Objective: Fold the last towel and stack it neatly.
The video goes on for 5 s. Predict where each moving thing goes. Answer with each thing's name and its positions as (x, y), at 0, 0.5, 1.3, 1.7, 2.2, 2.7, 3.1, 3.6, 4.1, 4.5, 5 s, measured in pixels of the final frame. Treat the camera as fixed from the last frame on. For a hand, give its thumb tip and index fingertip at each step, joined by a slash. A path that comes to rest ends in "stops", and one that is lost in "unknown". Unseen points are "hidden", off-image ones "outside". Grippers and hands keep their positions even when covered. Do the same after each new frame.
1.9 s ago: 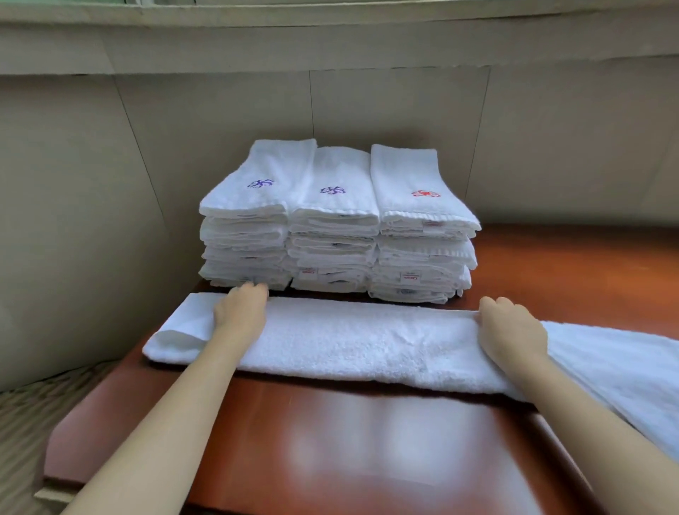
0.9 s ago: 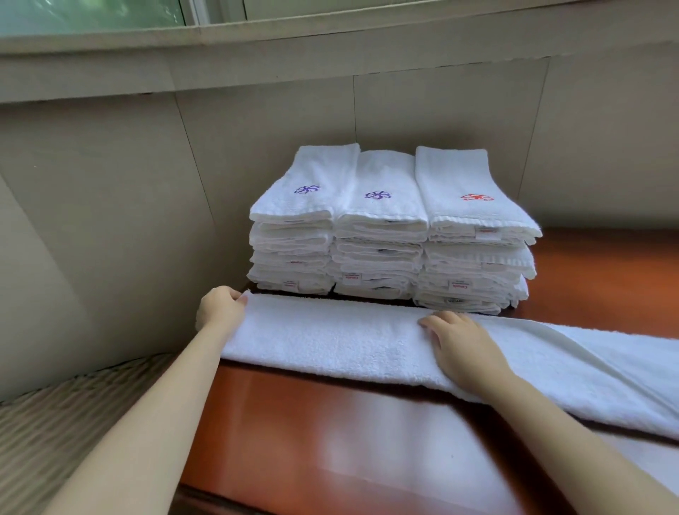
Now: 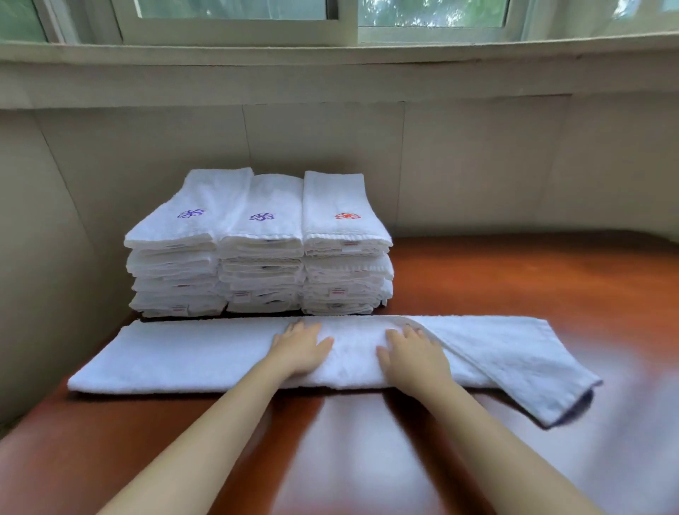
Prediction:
white towel with red flower emblem: (334, 353) (317, 351) (322, 351) (327, 367) (344, 359) (349, 364) stops
left hand: (328, 336)/(316, 321) (364, 317)/(365, 314) (362, 308)/(364, 317) (371, 324)/(364, 337) (360, 317)/(354, 325) (305, 327)/(288, 341) (254, 317)/(236, 341) (242, 349)/(242, 346) (237, 328)/(234, 334) (239, 331)/(236, 327) (170, 354)/(165, 331)
right hand: (381, 344)/(389, 337) (532, 340)/(544, 321) (518, 318)/(507, 312) (470, 323)/(484, 309) (401, 326)/(399, 317) (413, 325)/(403, 331) (381, 323)/(376, 325) (320, 331)/(322, 332) (321, 322)/(325, 322) (336, 327)/(325, 324) (271, 356)/(276, 329)

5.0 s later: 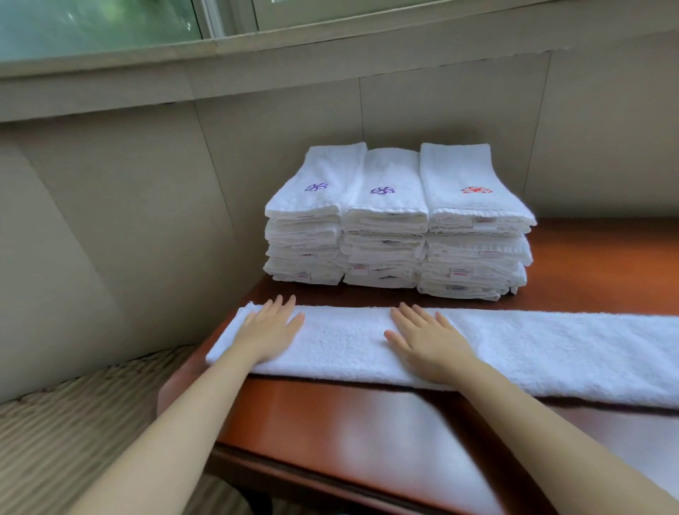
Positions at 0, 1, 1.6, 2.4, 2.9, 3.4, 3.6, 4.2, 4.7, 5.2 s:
white towel with red flower emblem: (467, 350) (485, 350) (558, 352) (589, 352) (503, 350) (531, 351) (532, 349) (518, 348) (528, 350) (524, 351)
left hand: (297, 314)/(290, 294) (267, 326)/(257, 330) (547, 380)/(552, 354) (475, 323)/(466, 336) (397, 329)/(361, 318) (427, 316)/(389, 306) (429, 312)/(391, 304) (509, 333)/(487, 305) (425, 311)/(419, 327) (418, 318)/(383, 300)
right hand: (388, 330)/(391, 304) (435, 336)/(439, 310) (552, 281)/(518, 309) outside (648, 373)/outside outside outside (600, 340)/(636, 322) (608, 332)/(665, 324) (609, 335)/(658, 322)

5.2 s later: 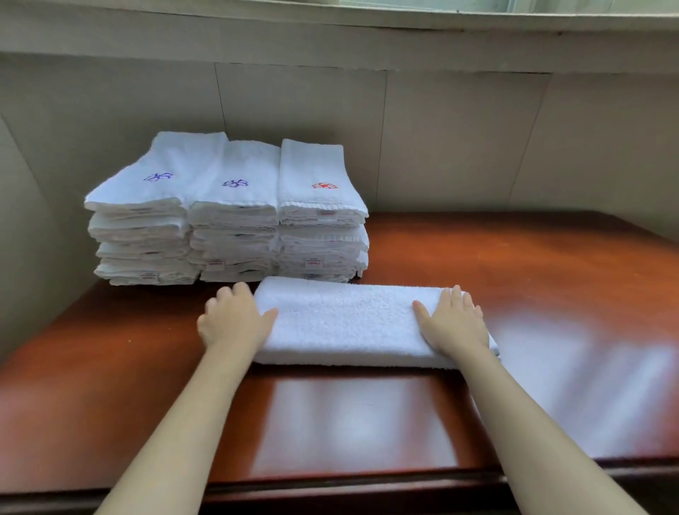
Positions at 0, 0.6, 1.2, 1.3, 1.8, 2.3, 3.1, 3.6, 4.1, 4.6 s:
white towel with red flower emblem: (361, 324) (362, 326) (357, 325) (358, 326) (367, 330) (383, 313) (361, 351) (357, 341) stops
left hand: (270, 307)/(237, 294) (300, 297)/(271, 280) (266, 302)/(264, 314) (270, 303)/(267, 316) (279, 311)/(276, 313) (281, 234)/(299, 249) (294, 327)/(283, 330) (280, 328)/(274, 337) (282, 324)/(267, 337) (277, 330)/(274, 335)
right hand: (418, 302)/(449, 288) (414, 308)/(420, 289) (418, 307)/(422, 291) (419, 308)/(421, 293) (425, 298)/(424, 316) (329, 293)/(330, 251) (456, 308)/(478, 302) (464, 310)/(476, 313) (409, 297)/(435, 289) (436, 288)/(442, 297)

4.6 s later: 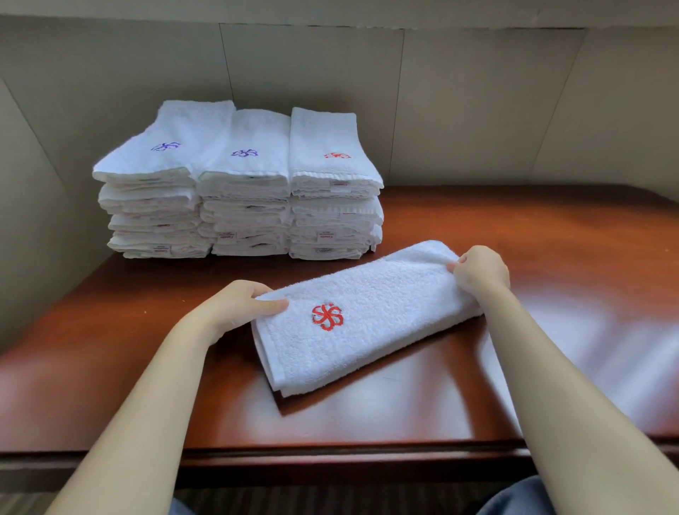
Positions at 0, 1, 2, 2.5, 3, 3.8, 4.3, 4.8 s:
white towel with red flower emblem: (369, 311) (367, 314) (389, 364) (427, 395) (429, 358) (281, 151) (234, 103) (252, 97)
left hand: (290, 304)/(287, 308) (284, 322)/(266, 323) (349, 356)/(353, 316) (393, 303)/(362, 283) (384, 232)/(390, 223) outside outside outside
right hand: (452, 264)/(459, 272) (458, 254)/(477, 245) (476, 283)/(498, 268) (450, 303)/(471, 304) (453, 238)/(440, 222) (336, 76)/(329, 81) outside (273, 23)/(277, 31)

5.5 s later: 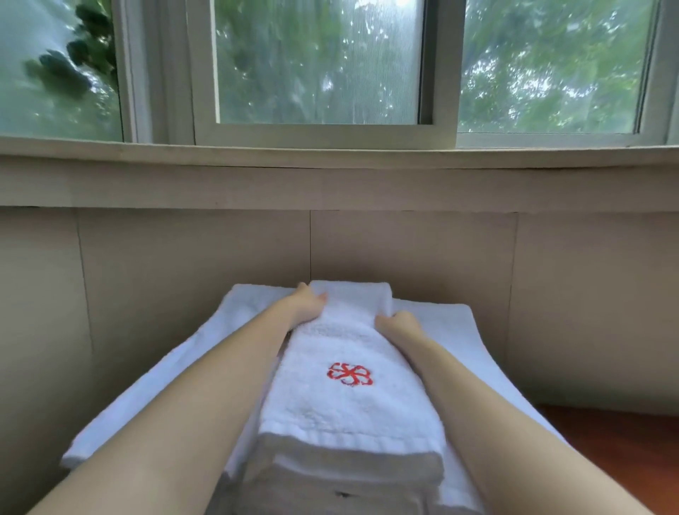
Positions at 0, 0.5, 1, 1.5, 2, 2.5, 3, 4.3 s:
left hand: (327, 292)/(300, 287) (296, 365)/(288, 367) (281, 397)/(282, 353) (318, 320)/(318, 310) (342, 315)/(324, 294) (333, 372)/(317, 346) outside/(258, 441) outside
right hand: (381, 318)/(383, 327) (374, 341)/(369, 360) (380, 352)/(390, 348) (377, 332)/(372, 303) (353, 316)/(375, 300) (360, 374)/(372, 370) outside/(405, 455) outside

